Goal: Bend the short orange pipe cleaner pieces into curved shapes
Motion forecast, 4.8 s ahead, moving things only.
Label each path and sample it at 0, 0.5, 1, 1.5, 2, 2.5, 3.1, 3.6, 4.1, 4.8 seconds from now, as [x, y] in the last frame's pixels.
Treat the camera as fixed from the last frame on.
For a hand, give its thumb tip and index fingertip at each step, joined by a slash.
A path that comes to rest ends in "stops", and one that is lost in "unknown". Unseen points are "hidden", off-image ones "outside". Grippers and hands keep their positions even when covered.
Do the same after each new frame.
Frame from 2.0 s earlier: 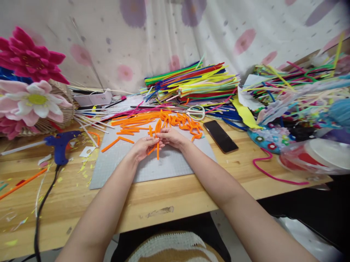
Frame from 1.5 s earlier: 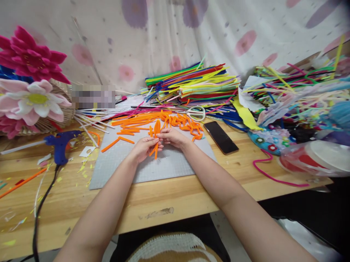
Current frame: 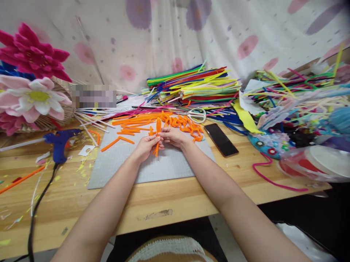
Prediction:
orange pipe cleaner piece: [159, 135] [159, 134] [161, 131] [157, 130] stops
left hand: [162, 138]/[163, 139] [166, 139]/[163, 138] [159, 135]/[158, 135] [158, 131]/[156, 130] [156, 129]/[157, 129] [160, 133]/[159, 137] [159, 130]/[156, 133] [158, 128]/[159, 130] [158, 133]/[158, 130] [155, 128]/[156, 129]
right hand: [158, 135]/[160, 136] [158, 132]/[161, 134] [159, 130]/[164, 132] [158, 123]/[163, 128] [155, 125]/[160, 129] [159, 131]/[161, 133] [157, 128]/[164, 130] [158, 124]/[160, 127] [157, 124]/[162, 128] [157, 129]/[157, 132]

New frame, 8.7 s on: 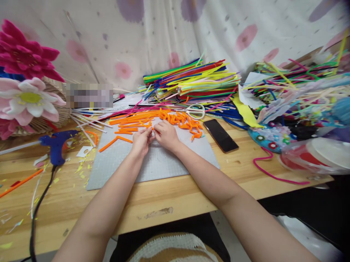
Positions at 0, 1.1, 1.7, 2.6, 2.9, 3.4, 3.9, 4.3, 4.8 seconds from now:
left hand: [154, 126]/[151, 130] [153, 124]/[150, 128] [154, 126]/[150, 131] [153, 126]/[151, 129] [154, 126]/[152, 128] [144, 119]/[151, 129] [147, 133]/[149, 136] [154, 132]/[151, 134] [154, 130]/[152, 128]
right hand: [155, 130]/[155, 134] [151, 128]/[151, 134] [152, 132]/[153, 135] [154, 130]/[154, 134] [153, 129]/[155, 133] [155, 130]/[153, 131] [154, 133]/[149, 133] [172, 115]/[168, 111] [193, 110]/[191, 108]

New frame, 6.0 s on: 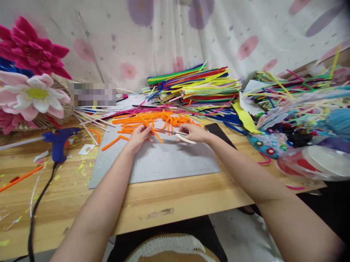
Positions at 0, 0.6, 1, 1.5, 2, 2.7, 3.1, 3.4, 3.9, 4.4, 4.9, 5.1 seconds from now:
orange pipe cleaner piece: [151, 130] [151, 130] [152, 130] [152, 130] [152, 132] [152, 131] [151, 131] [144, 127] [150, 129] [160, 137] [153, 136] [152, 133]
white-handled scissors: [178, 135] [176, 137] [175, 136] [175, 136] [175, 138] [176, 138] [175, 138] [185, 129] [195, 112] [197, 116] stops
left hand: [153, 127]/[152, 129] [154, 127]/[153, 127] [154, 126]/[152, 128] [154, 126]/[152, 128] [153, 128]/[152, 130] [154, 127]/[152, 129] [153, 127]/[153, 129] [145, 120]/[143, 124] [156, 131]/[154, 129] [165, 141]/[164, 139] [155, 138]/[156, 135] [150, 133]/[150, 132]
right hand: [176, 141]/[180, 135] [173, 142]/[177, 138] [173, 143]/[176, 138] [172, 142]/[177, 138] [172, 143]/[177, 140] [172, 143]/[176, 140] [171, 143]/[177, 140] [182, 133]/[185, 128] [195, 115]/[194, 111] [158, 131]/[159, 130] [156, 135]/[155, 141] [156, 135]/[159, 138]

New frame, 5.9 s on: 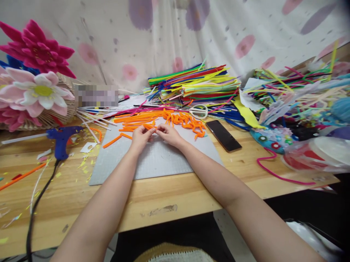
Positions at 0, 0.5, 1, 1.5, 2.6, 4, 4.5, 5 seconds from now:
orange pipe cleaner piece: [152, 128] [152, 129] [152, 128] [153, 127] [160, 126] [153, 129] stops

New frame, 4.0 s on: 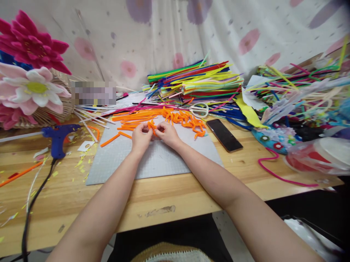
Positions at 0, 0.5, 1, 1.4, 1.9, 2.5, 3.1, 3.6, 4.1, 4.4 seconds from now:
right hand: [155, 130]/[157, 131] [155, 130]/[156, 131] [155, 130]/[157, 132] [155, 129]/[155, 131] [156, 129]/[156, 131] [155, 129]/[156, 131] [154, 130]/[154, 130] [152, 137]/[157, 139] [151, 135]/[157, 138] [149, 133]/[152, 137]

